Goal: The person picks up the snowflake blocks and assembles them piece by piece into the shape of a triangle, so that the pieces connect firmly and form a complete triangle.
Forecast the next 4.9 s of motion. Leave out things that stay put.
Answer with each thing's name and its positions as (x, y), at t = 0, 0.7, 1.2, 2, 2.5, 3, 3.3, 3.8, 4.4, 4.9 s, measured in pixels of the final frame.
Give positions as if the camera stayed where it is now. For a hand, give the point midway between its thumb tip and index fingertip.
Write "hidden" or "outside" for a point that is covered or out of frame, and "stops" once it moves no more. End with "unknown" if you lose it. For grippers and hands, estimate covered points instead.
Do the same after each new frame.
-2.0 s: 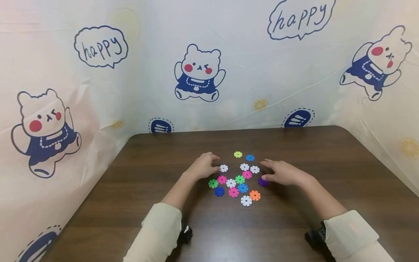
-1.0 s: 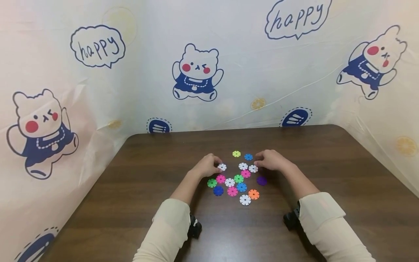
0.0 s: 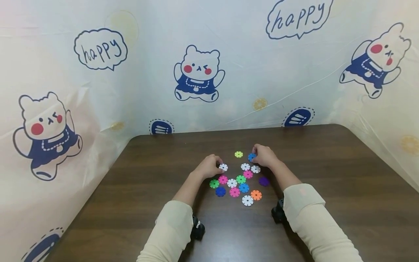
white snowflake block: (224, 167) (230, 164) (231, 168) stops
light blue snowflake block: (251, 156) (246, 161) (244, 167) (242, 167) (242, 170) (240, 167) (241, 166) (241, 166) (242, 167) (243, 169)
purple snowflake block: (264, 181) (264, 181) (264, 181) (264, 181) (264, 181) (264, 181) (264, 180) (265, 182) (256, 173) (255, 167)
left hand: (217, 169) (223, 165) (224, 171) (228, 173) stops
right hand: (247, 158) (242, 160) (241, 167) (239, 169) (238, 170) (255, 173) (257, 179) (260, 180) (255, 174) (253, 168)

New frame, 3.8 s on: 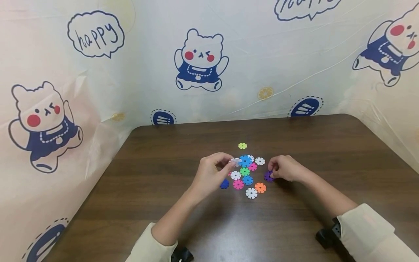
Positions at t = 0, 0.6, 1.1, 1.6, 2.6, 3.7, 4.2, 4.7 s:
white snowflake block: (236, 162) (237, 163) (237, 164) (237, 165) (235, 167) (234, 164) (229, 166) (223, 167)
light blue snowflake block: (245, 161) (246, 163) (247, 164) (247, 165) (244, 167) (243, 165) (238, 165) (233, 166)
purple snowflake block: (269, 176) (260, 167) (259, 162) (260, 163) (254, 165) (253, 163) (248, 164) (243, 164)
left hand: (230, 164) (230, 165) (232, 167) (231, 167) (230, 170) (230, 166) (241, 166) (235, 166)
right hand: (264, 174) (259, 168) (257, 163) (257, 163) (251, 165) (250, 164) (245, 163) (252, 154)

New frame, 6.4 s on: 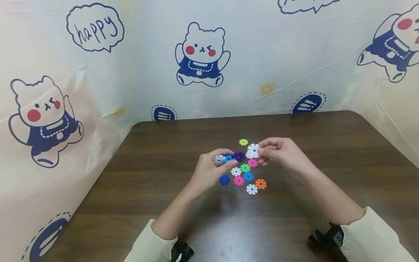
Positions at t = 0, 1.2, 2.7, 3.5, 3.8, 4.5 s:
white snowflake block: (253, 150) (248, 154) (246, 154) (247, 153) (248, 154) (243, 156)
pink snowflake block: (253, 163) hidden (256, 164) (261, 149) (259, 151) (255, 153)
right hand: (251, 151) (243, 155) (251, 162) (259, 149) (257, 150) (252, 153)

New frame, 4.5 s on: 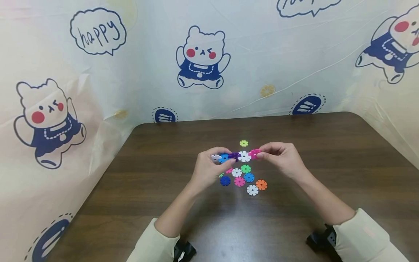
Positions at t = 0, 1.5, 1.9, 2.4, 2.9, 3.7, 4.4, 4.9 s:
white snowflake block: (215, 158) (208, 140) (203, 138) (193, 128) (198, 122) (207, 120) (224, 125) (229, 130)
light blue snowflake block: (224, 157) (219, 143) (213, 141) (202, 133) (206, 129) (214, 128) (228, 134) (232, 139)
purple snowflake block: (234, 156) (228, 143) (223, 143) (211, 138) (214, 135) (220, 135) (230, 141) (233, 145)
white snowflake block: (244, 156) (239, 145) (233, 146) (220, 143) (222, 141) (225, 143) (233, 148) (235, 152)
pink snowflake block: (255, 154) (249, 145) (243, 146) (230, 147) (231, 148) (232, 149) (236, 154) (237, 156)
white snowflake block: (251, 155) (251, 155) (251, 155) (251, 155) (252, 155) (249, 147) (246, 150) (244, 155)
left hand: (228, 158) (235, 153) (235, 150) (224, 148) (225, 149) (225, 151) (229, 155) (230, 158)
right hand: (252, 154) (245, 146) (240, 149) (242, 143) (247, 155) (246, 147) (243, 150) (241, 155)

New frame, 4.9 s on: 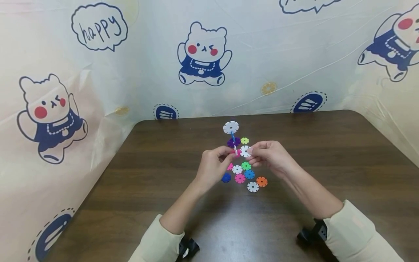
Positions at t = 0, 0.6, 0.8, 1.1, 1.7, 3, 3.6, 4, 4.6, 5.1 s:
white snowflake block: (230, 127) (236, 132) (234, 130) (228, 125) (227, 124) (223, 123) (223, 121) (226, 122) (227, 121) (225, 113)
light blue snowflake block: (233, 136) (237, 140) (235, 138) (230, 134) (230, 133) (226, 133) (226, 130) (228, 131) (229, 131) (227, 124)
purple snowflake block: (234, 143) (236, 146) (235, 145) (231, 142) (231, 140) (228, 139) (226, 138) (229, 139) (231, 139) (228, 132)
white snowflake block: (236, 149) (237, 152) (236, 151) (232, 148) (233, 147) (230, 146) (229, 146) (231, 146) (232, 147) (229, 142)
pink snowflake block: (238, 153) (237, 156) (237, 155) (236, 152) (236, 151) (233, 151) (231, 151) (233, 152) (234, 154) (229, 149)
green snowflake block: (246, 166) (246, 166) (246, 166) (246, 166) (246, 166) (250, 166) (254, 145) (252, 148) stops
right hand: (242, 152) (240, 156) (241, 154) (243, 156) (238, 164) (244, 165) (250, 145) (249, 148) (248, 151) (246, 148)

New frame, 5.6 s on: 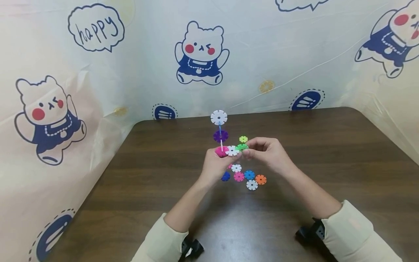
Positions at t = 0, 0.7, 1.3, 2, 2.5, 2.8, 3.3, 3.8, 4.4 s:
white snowflake block: (219, 117) (210, 113) (210, 112) (213, 114) (217, 116) (219, 124) (223, 123) (205, 111) (209, 113)
light blue snowflake block: (220, 127) (211, 123) (211, 123) (215, 124) (217, 126) (219, 134) (222, 133) (206, 122) (211, 123)
purple snowflake block: (221, 136) (212, 132) (212, 132) (215, 133) (217, 136) (218, 141) (220, 141) (206, 131) (210, 132)
white snowflake block: (221, 145) (214, 142) (214, 141) (216, 142) (217, 145) (218, 149) (219, 149) (207, 140) (212, 142)
pink snowflake block: (221, 151) (214, 149) (214, 149) (216, 149) (217, 151) (216, 154) (216, 154) (206, 147) (210, 149)
white snowflake block: (232, 151) (224, 148) (224, 148) (226, 148) (228, 150) (227, 152) (226, 153) (217, 145) (221, 147)
green snowflake block: (242, 147) (235, 147) (235, 146) (237, 147) (238, 149) (236, 150) (236, 151) (227, 143) (231, 145)
orange snowflake block: (261, 179) (259, 179) (257, 173) (251, 146) (249, 149) (247, 150) (244, 152) (238, 144) (241, 146)
left hand: (235, 153) (228, 151) (228, 151) (230, 152) (231, 154) (230, 155) (230, 155) (223, 149) (226, 151)
right hand: (238, 151) (253, 180) (253, 173) (247, 147) (245, 150) (243, 151) (241, 152) (234, 160) (243, 175)

